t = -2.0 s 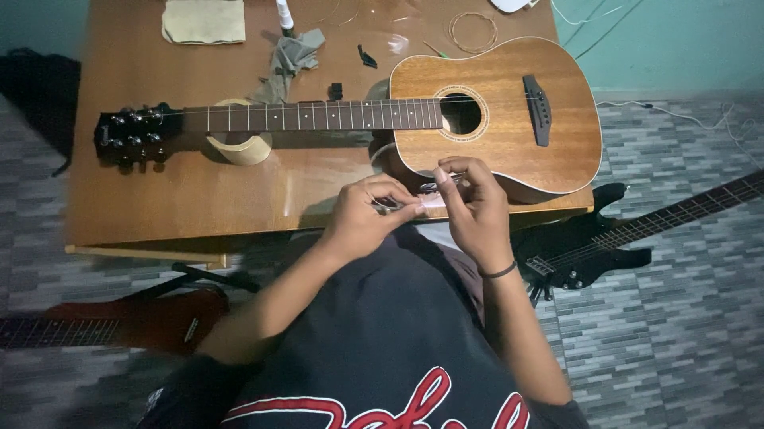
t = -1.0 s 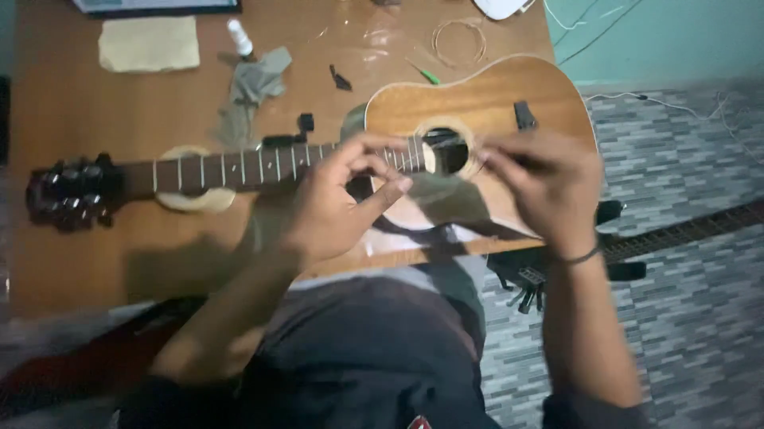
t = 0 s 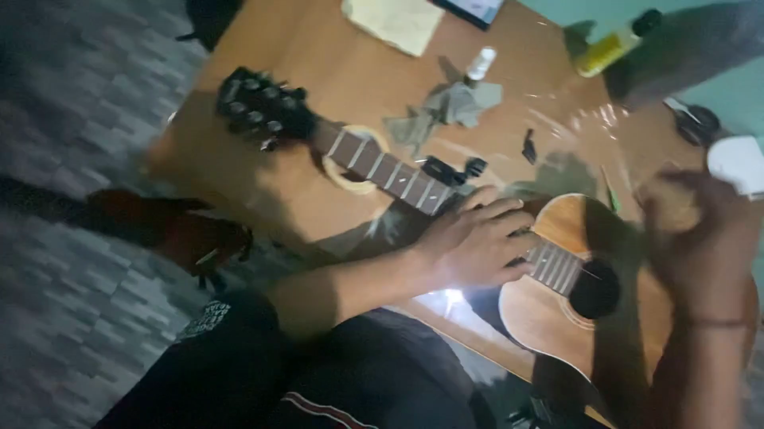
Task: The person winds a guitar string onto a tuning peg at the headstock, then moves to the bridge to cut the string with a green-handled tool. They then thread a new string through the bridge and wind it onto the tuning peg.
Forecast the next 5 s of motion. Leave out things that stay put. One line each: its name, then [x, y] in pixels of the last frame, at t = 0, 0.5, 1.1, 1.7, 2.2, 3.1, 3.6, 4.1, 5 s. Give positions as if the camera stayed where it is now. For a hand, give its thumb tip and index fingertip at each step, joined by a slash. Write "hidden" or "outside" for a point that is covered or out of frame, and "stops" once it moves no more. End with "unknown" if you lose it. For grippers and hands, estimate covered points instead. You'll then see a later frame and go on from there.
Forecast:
left hand: [531, 264]/[536, 242] [364, 182]/[358, 156] [284, 81]/[284, 99] [297, 94]/[266, 90] [291, 87]/[298, 100] [294, 66]/[276, 88] [304, 59]/[250, 59] [293, 53]/[292, 91] [302, 51]/[289, 96]
right hand: [651, 195]/[660, 178] [462, 256]/[473, 221] [385, 175]/[393, 172] [398, 179]/[415, 179] [399, 178]/[417, 183] [399, 175]/[420, 177] [396, 177]/[417, 169] [397, 177]/[415, 170] [396, 177]/[411, 171]

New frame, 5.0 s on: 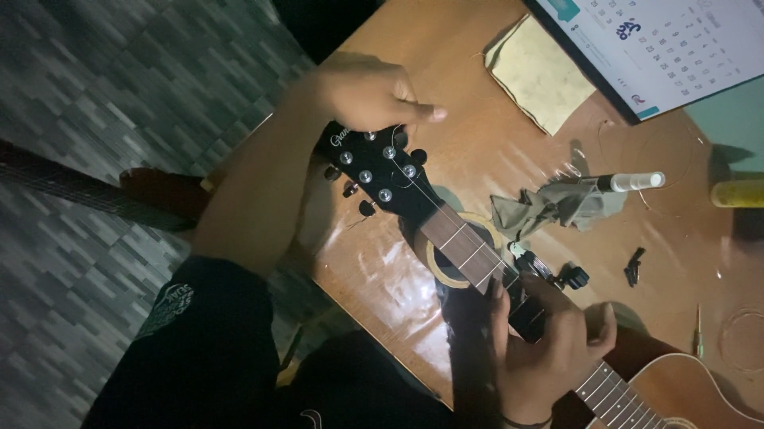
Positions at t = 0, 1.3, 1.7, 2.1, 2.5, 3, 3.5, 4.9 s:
left hand: [445, 112]/[401, 146] [446, 108]/[387, 137] [445, 118]/[408, 151] [447, 111]/[389, 144] [441, 117]/[404, 155] [445, 104]/[404, 141] [446, 107]/[385, 142] [361, 155]/[390, 144]
right hand: [505, 286]/[528, 289] [507, 288]/[522, 309] [507, 286]/[521, 295] [504, 287]/[522, 298] [503, 286]/[519, 289] [502, 287]/[517, 290] [502, 288]/[523, 291] [452, 240]/[466, 223]

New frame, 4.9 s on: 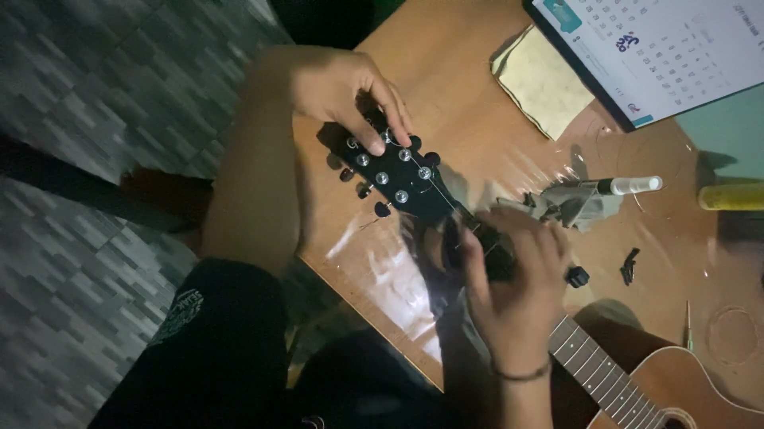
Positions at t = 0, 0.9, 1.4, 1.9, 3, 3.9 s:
thin steel guitar string: [445, 199] [409, 155] stops
left hand: [377, 154]/[404, 144] [408, 150]/[410, 139] [406, 150]/[400, 139] [404, 152]/[405, 147] [400, 146]/[389, 141] [407, 143]/[400, 137]
right hand: [466, 236]/[479, 220] [405, 162]/[411, 160] [408, 163]/[415, 166] [405, 159]/[416, 168] [408, 170]/[417, 170] [403, 170]/[410, 163]

